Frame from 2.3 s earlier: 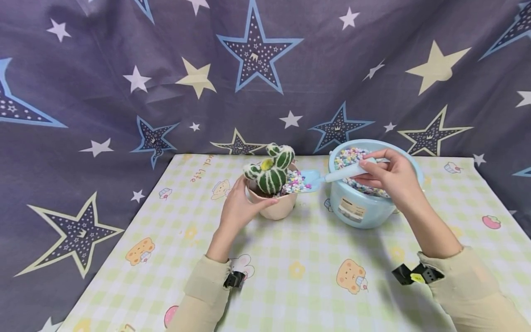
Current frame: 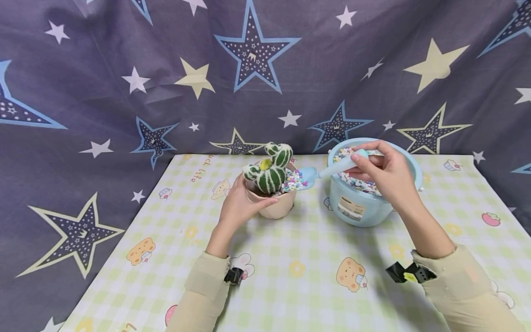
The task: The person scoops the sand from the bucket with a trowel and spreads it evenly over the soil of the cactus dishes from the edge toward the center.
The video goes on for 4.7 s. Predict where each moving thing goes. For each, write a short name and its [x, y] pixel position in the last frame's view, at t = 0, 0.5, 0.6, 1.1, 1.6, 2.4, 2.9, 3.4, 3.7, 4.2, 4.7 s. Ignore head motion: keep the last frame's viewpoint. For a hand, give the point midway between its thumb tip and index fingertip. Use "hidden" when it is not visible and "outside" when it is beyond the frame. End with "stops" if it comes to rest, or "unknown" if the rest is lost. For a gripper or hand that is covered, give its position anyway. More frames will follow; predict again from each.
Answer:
right hand: [346, 154] [345, 152] [344, 151] [344, 151] [344, 151] [338, 150] [335, 149] [336, 149] [334, 150] stops

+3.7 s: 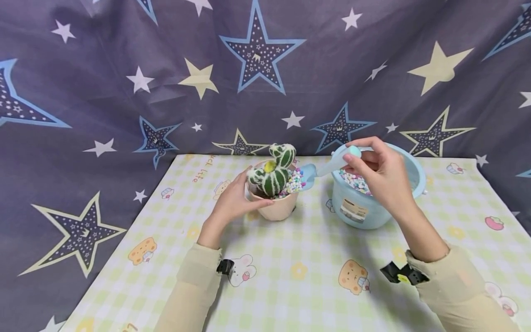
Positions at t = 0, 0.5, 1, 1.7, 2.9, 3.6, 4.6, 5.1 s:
light blue trowel: [325, 168] [324, 168] [324, 167] [323, 168] [319, 170] [323, 171] [341, 167] [355, 165]
right hand: [339, 152] [337, 152] [336, 151] [336, 151] [329, 154] [337, 151] [366, 145] [383, 143]

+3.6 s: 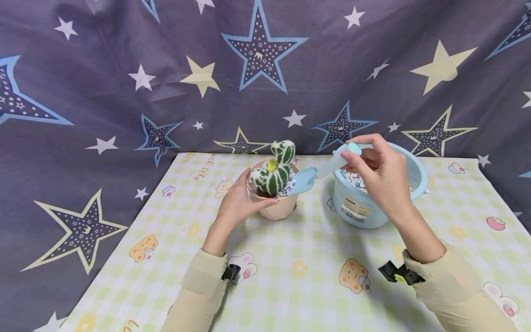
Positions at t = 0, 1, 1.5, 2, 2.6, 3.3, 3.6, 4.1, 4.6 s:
light blue trowel: [324, 170] [343, 165] [357, 163] [368, 160] [388, 158] [412, 160] [419, 163] [427, 171] [425, 180]
right hand: [339, 149] [368, 144] [385, 141] [400, 138] [422, 133] [453, 130] [458, 130] [464, 130] [459, 138]

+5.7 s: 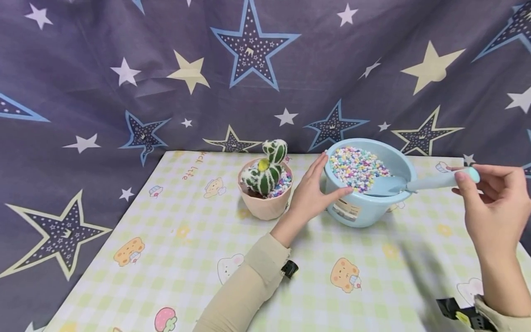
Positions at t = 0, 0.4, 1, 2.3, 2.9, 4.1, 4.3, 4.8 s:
light blue trowel: [415, 184] [415, 183] [410, 181] [393, 178] [393, 180] [400, 180] [403, 179] [406, 179]
right hand: [457, 165] [457, 163] [452, 163] [431, 173] [428, 173] [434, 175] [438, 176] [443, 179]

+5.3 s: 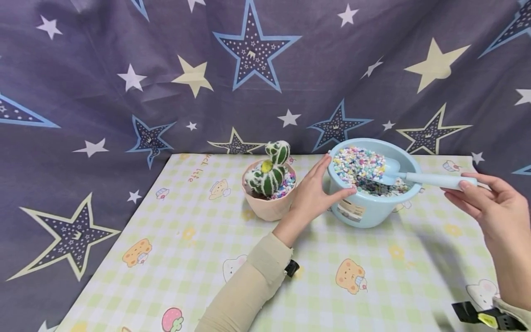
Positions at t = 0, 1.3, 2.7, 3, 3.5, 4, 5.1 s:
light blue trowel: [412, 177] [393, 170] [344, 174] [339, 176] [334, 178] [328, 180] [324, 182]
left hand: [334, 170] [324, 163] [236, 153] [234, 161] [241, 176] [249, 181] [250, 183]
right hand: [451, 177] [432, 167] [378, 165] [374, 164] [365, 164] [359, 166] [351, 166]

